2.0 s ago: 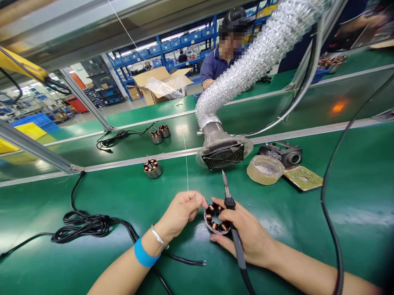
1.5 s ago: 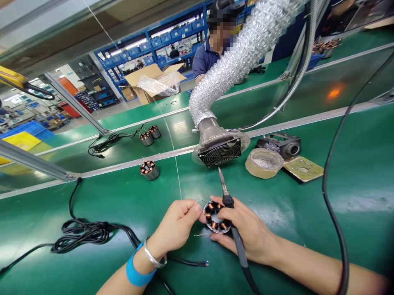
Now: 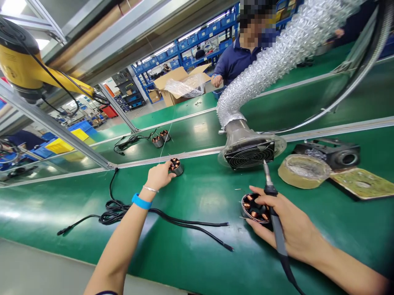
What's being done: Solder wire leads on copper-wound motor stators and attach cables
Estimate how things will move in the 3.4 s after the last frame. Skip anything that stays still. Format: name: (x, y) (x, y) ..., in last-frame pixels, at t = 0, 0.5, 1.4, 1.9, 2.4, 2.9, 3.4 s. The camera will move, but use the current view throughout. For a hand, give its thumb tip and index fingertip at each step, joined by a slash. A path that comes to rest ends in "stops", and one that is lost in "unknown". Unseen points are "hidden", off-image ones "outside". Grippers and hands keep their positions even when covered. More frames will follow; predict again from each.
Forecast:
soldering iron: (276, 223) (276, 223) (274, 223) (275, 221) (294, 222) (261, 200) (272, 224)
copper-wound motor stator: (256, 209) (258, 209) (256, 211) (259, 209) (276, 215) hidden hidden
copper-wound motor stator: (176, 167) (205, 173) stops
bundled black power cable: (114, 217) (114, 217) (106, 223) (121, 216) (156, 216) hidden hidden
thin solder wire: (166, 139) (216, 135) stops
left hand: (175, 173)/(173, 167) (195, 198)/(202, 193) (157, 183)/(152, 185) (219, 236)/(216, 227) (251, 222)/(239, 219) unknown
right hand: (255, 217)/(256, 202) (255, 216)/(254, 202) (253, 215)/(253, 203) (258, 216)/(254, 203) (268, 219)/(268, 207) (235, 206)/(244, 199) (247, 213)/(249, 209)

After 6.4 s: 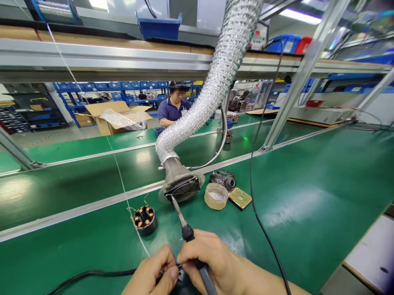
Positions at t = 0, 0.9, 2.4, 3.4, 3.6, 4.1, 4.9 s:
soldering iron: (200, 264) (212, 250) (237, 234) (234, 263) (235, 264) (231, 255) (204, 255)
thin solder wire: (122, 184) (124, 174) (129, 178) (131, 179) (131, 180) (131, 180) (126, 168)
left hand: (180, 261)/(171, 277) (176, 247)/(168, 256) (178, 238)/(174, 249) (180, 237)/(176, 249) (180, 237)/(176, 249) (181, 238)/(176, 253) (184, 248)/(176, 262)
right hand: (191, 262)/(182, 264) (196, 239)/(185, 233) (214, 235)/(209, 232) (219, 259)/(205, 253) (220, 259)/(205, 254) (214, 247)/(201, 231) (193, 254)/(183, 254)

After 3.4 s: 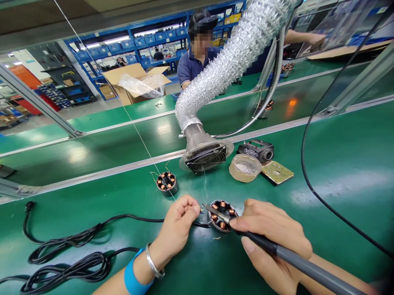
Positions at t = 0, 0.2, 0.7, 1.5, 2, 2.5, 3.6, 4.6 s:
soldering iron: (274, 248) (275, 249) (269, 238) (228, 226) (237, 224) (229, 225) (293, 232) (300, 267)
bundled black power cable: (71, 273) (72, 272) (70, 273) (57, 286) (48, 294) (58, 283) (70, 281) (71, 280)
thin solder wire: (145, 146) (145, 146) (144, 146) (139, 134) (136, 134) (142, 143) stops
left hand: (201, 204)/(196, 213) (201, 204)/(196, 213) (202, 206)/(196, 217) (206, 216)/(196, 223) (203, 217)/(194, 220) (204, 208)/(194, 221) (205, 211)/(197, 223) (206, 211)/(198, 224)
right hand: (250, 237)/(233, 230) (250, 237)/(233, 231) (243, 223)/(229, 208) (215, 223)/(205, 223) (214, 223)/(210, 218) (214, 215)/(204, 213) (258, 225)/(246, 220) (266, 252)/(251, 243)

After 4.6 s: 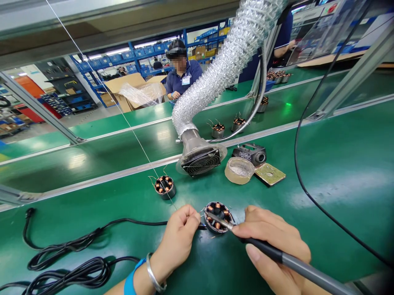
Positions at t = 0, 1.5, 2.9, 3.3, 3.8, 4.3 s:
soldering iron: (280, 256) (227, 238) (227, 228) (229, 229) (266, 236) (283, 259)
copper-wound motor stator: (217, 218) (210, 214) (210, 214) (211, 213) (215, 218) (216, 219)
bundled black power cable: (73, 278) (51, 291) (50, 291) (52, 290) (67, 282) (64, 284)
left hand: (202, 212)/(194, 225) (203, 219)/(196, 233) (201, 214)/(194, 228) (203, 215)/(195, 230) (200, 216)/(194, 231) (199, 218)/(195, 233)
right hand: (253, 247)/(238, 237) (214, 229)/(206, 234) (212, 222)/(208, 222) (211, 225)/(206, 221) (237, 220)/(227, 206) (252, 245)/(242, 235)

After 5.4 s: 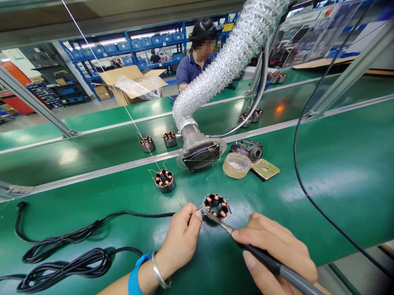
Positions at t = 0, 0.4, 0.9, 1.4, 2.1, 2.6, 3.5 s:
soldering iron: (274, 265) (280, 260) (274, 265) (282, 262) (279, 262) (277, 196) (230, 218)
right hand: (251, 250)/(237, 243) (256, 247)/(244, 240) (250, 251)/(237, 243) (258, 248)/(246, 239) (256, 249)/(243, 241) (255, 181)/(254, 171) (215, 214)/(211, 211)

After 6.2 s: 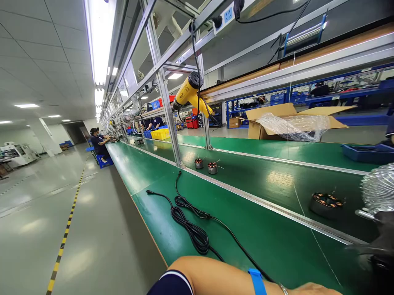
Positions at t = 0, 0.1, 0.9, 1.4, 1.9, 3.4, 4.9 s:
bundled black power cable: (191, 207) (191, 207) (191, 207) (191, 207) (191, 207) (200, 209) (199, 211)

